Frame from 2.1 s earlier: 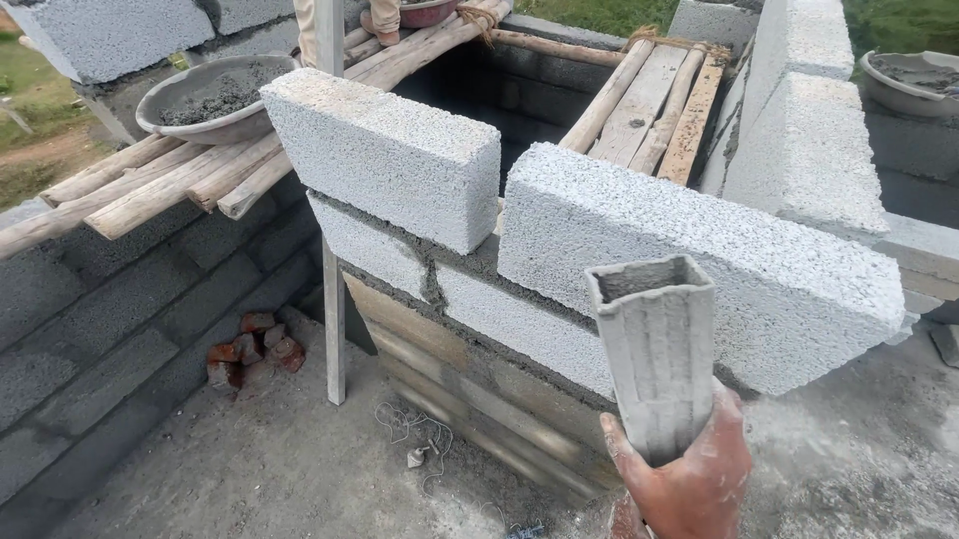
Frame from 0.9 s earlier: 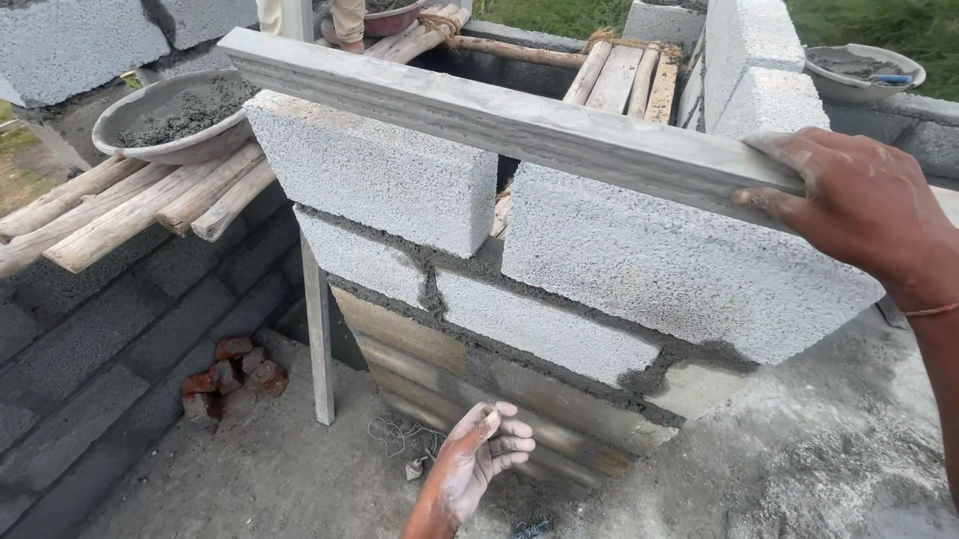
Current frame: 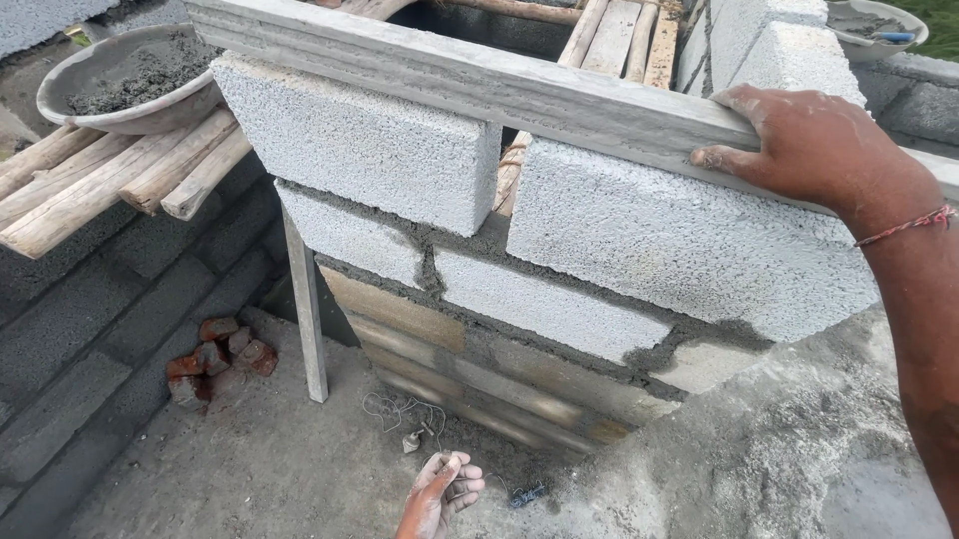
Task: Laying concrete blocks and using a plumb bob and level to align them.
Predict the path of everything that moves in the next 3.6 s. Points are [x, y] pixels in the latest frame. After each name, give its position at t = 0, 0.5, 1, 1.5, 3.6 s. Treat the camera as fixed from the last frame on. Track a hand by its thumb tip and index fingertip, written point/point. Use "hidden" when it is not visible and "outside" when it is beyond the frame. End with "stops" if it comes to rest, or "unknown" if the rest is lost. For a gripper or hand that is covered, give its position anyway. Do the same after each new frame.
long gray metal straightedge: [577, 108] [515, 230] [520, 356] [585, 277] [532, 276]
left hand: [452, 457]/[464, 459] [542, 406]/[541, 363] [521, 381]/[512, 357] [528, 263]/[523, 254] [512, 271]/[505, 270]
right hand: [701, 165]/[738, 106] [762, 323]/[792, 265] [652, 434]/[667, 364] [794, 391]/[814, 377] [716, 353]/[721, 335]

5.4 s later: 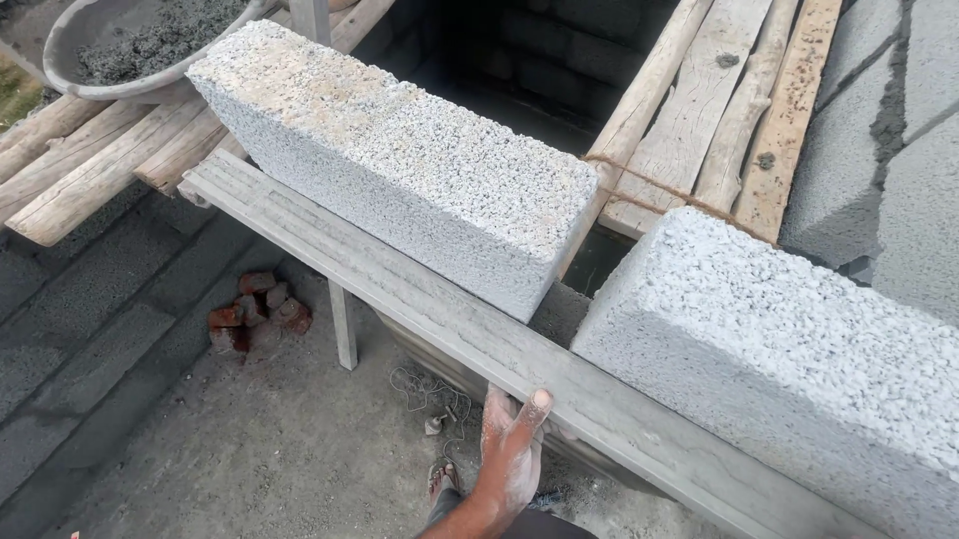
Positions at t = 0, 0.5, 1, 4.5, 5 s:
left hand: [539, 399]/[525, 367] [546, 406]/[533, 375] [550, 416]/[528, 377] unknown

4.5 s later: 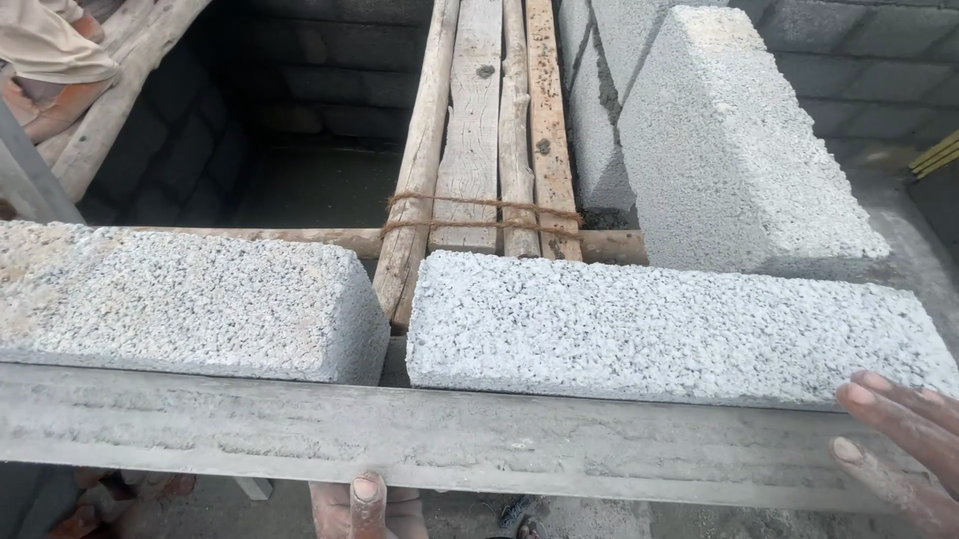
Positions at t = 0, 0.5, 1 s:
right hand: outside/[826, 454] [785, 326]/[700, 190] [604, 377]/[551, 292]

